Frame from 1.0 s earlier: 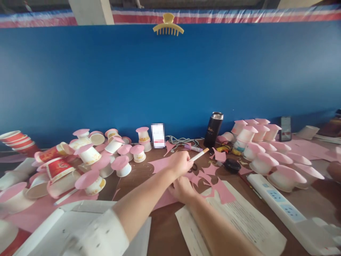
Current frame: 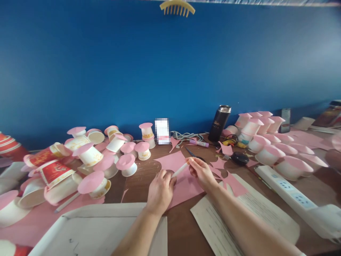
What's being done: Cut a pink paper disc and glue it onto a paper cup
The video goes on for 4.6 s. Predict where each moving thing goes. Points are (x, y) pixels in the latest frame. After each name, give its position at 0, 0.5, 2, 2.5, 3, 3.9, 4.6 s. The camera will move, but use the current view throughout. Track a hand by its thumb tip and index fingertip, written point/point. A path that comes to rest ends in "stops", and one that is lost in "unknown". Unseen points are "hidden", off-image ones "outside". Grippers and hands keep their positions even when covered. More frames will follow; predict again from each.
white marker pen: (181, 169) (180, 172) (183, 173) (184, 166) (185, 167) (192, 162) (191, 162)
orange pen cap: hidden hidden (174, 158) hidden hidden (165, 178) (165, 178)
left hand: (173, 178)/(174, 177) (171, 181)/(172, 184) (176, 179)/(174, 177) (171, 178)/(174, 178) (177, 182)/(176, 186) (136, 163)/(112, 158) (138, 163)/(113, 156)
right hand: (190, 158)/(186, 161) (188, 159)/(187, 165) (181, 168)/(176, 164) (186, 167)/(180, 167) (183, 164)/(185, 170) (188, 160)/(188, 165) (186, 160)/(186, 168)

